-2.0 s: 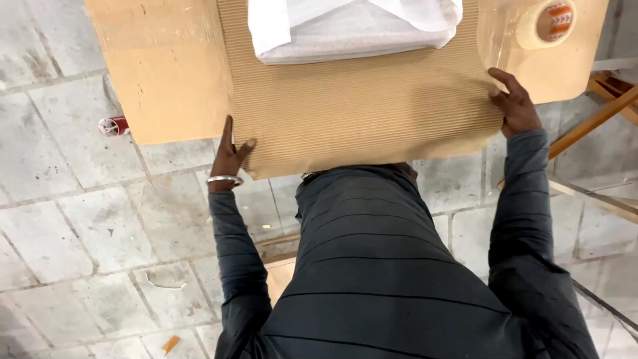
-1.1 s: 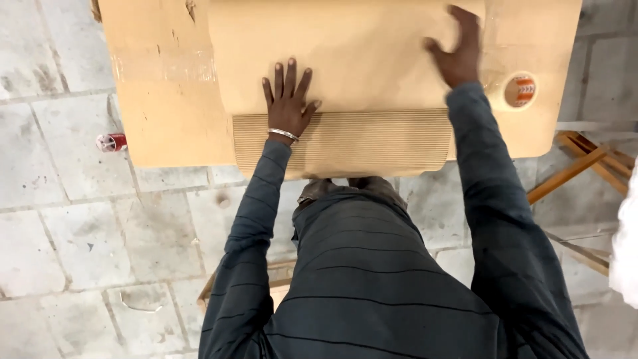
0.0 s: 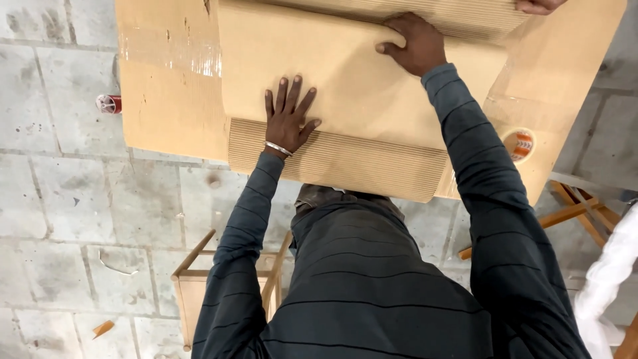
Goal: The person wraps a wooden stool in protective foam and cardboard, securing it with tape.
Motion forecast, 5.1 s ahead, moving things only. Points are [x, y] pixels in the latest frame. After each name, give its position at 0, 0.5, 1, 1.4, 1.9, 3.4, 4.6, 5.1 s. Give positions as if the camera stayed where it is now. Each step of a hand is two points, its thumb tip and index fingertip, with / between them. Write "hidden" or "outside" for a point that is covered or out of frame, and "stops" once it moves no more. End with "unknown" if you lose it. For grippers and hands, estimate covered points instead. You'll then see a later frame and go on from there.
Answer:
corrugated cardboard wrapping sheet: [354, 75] [355, 74] [353, 77] [350, 81] [352, 78] [348, 81] [335, 79] [336, 76]
roll of clear packing tape: [516, 145] [516, 145] [516, 145] [516, 145] [516, 145] [516, 145] [512, 128] [394, 108]
left hand: [320, 120]/[312, 89] [320, 121]/[313, 90] [322, 120]/[311, 88] [344, 125]/[333, 81] [354, 104]/[346, 75] [355, 152]/[336, 109] [348, 159]/[341, 109] [342, 156]/[342, 111]
right hand: [375, 50]/[387, 24] [374, 47]/[384, 26] [377, 40]/[382, 35] [374, 55]/[380, 44] [350, 108]/[352, 86] [364, 114]/[356, 92] [481, 137]/[506, 124] [385, 114]/[393, 98]

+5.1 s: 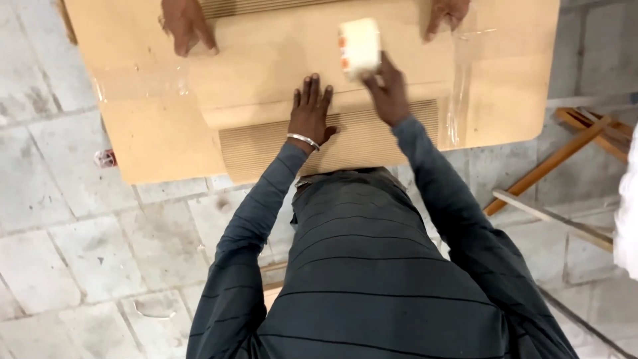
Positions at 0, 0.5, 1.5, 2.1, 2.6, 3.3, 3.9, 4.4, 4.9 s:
corrugated cardboard wrapping sheet: [319, 60] [327, 67] [327, 67] [327, 67] [327, 67] [356, 55] [353, 64] [354, 57] [362, 51]
roll of clear packing tape: [360, 48] [328, 57] [343, 76] [345, 75] [367, 67] [366, 100] [363, 120] [364, 117] [382, 102]
left hand: [340, 130]/[329, 86] [321, 40]/[313, 29] [323, 10]/[317, 16] [324, 3]/outside [332, 94]/[330, 87] [345, 122]/[345, 88] [341, 123]/[342, 87] [264, 114]/[231, 113] [244, 100]/[242, 101]
right hand: [365, 70]/[369, 54] [331, 66]/[334, 59] [336, 93]/[335, 89] [338, 94]/[336, 87] [347, 86]/[354, 69] [362, 102]/[362, 101] [356, 110]/[356, 111] [354, 101]/[354, 100] [370, 89]/[367, 86]

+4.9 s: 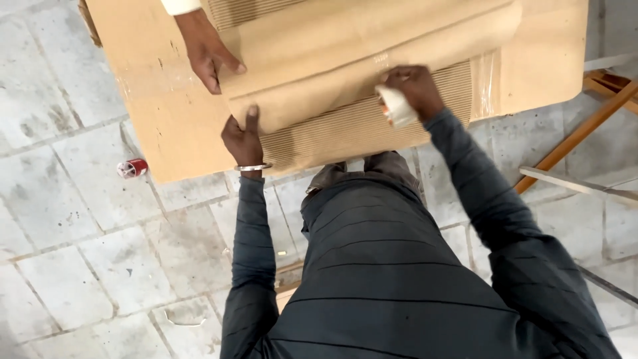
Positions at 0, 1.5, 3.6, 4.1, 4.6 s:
corrugated cardboard wrapping sheet: [369, 50] [349, 12] [354, 38] [355, 47] [370, 37]
roll of clear packing tape: [397, 105] [371, 45] hidden hidden hidden
left hand: [253, 107]/[250, 107] [344, 33]/outside [356, 67]/[356, 39] [355, 68]/[353, 33] [336, 46]/[337, 19]
right hand: [380, 90]/[377, 87] [364, 31]/[361, 36] [330, 1]/outside unknown

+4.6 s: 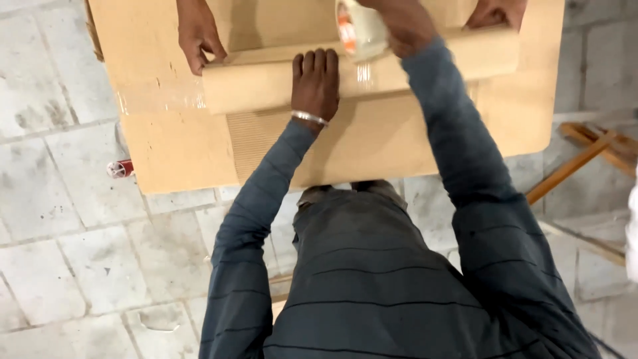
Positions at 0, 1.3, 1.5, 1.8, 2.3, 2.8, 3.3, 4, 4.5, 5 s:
corrugated cardboard wrapping sheet: [361, 72] [327, 76] [331, 77] [326, 95] [330, 94] [335, 52] [377, 28] [368, 30] [371, 75] [369, 82]
roll of clear packing tape: hidden [360, 127] [369, 129] [392, 119] [444, 159] [474, 169] [540, 123] [516, 127] stops
left hand: [326, 78]/[329, 54] [359, 102]/[354, 101] [363, 97]/[358, 100] [358, 112]/[346, 111] [345, 110]/[342, 110] [361, 93]/[363, 81] [371, 165]/[372, 149] [246, 76]/[244, 80] [257, 102]/[253, 111] [254, 97]/[254, 104]

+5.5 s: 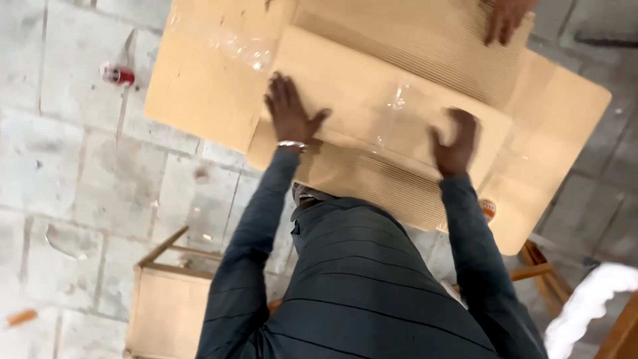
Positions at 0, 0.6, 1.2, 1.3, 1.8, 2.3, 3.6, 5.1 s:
corrugated cardboard wrapping sheet: [389, 112] [369, 125] [370, 124] [371, 129] [370, 125] [370, 130] stops
left hand: [326, 108]/[284, 79] [337, 111]/[282, 83] [335, 111]/[296, 89] [335, 112]/[302, 94] [336, 111]/[303, 91] [340, 105]/[306, 85] [335, 95]/[297, 80] [325, 115]/[297, 80]
right hand: [430, 133]/[449, 116] [304, 98]/[286, 64] [293, 89]/[310, 80] [296, 88]/[314, 80] [302, 78]/[312, 59] [300, 80]/[319, 72] [297, 76]/[305, 74] [303, 78]/[310, 75]

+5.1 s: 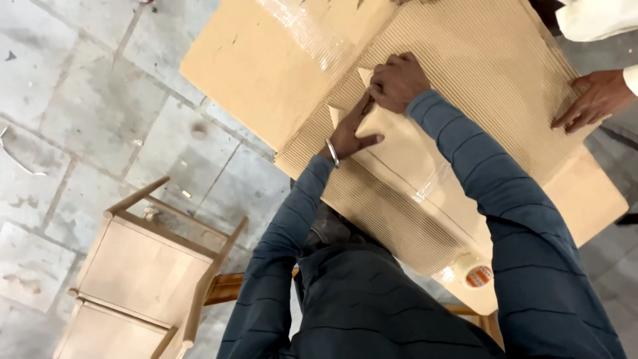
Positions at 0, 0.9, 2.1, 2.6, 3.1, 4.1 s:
corrugated cardboard wrapping sheet: [427, 172] [431, 171] [517, 161] [467, 110] [549, 237] [501, 196]
left hand: [383, 135]/[367, 85] [387, 137]/[378, 95] [390, 135]/[387, 121] [401, 165]/[388, 156] unknown
right hand: [374, 86]/[379, 85] [374, 75]/[388, 53] unknown

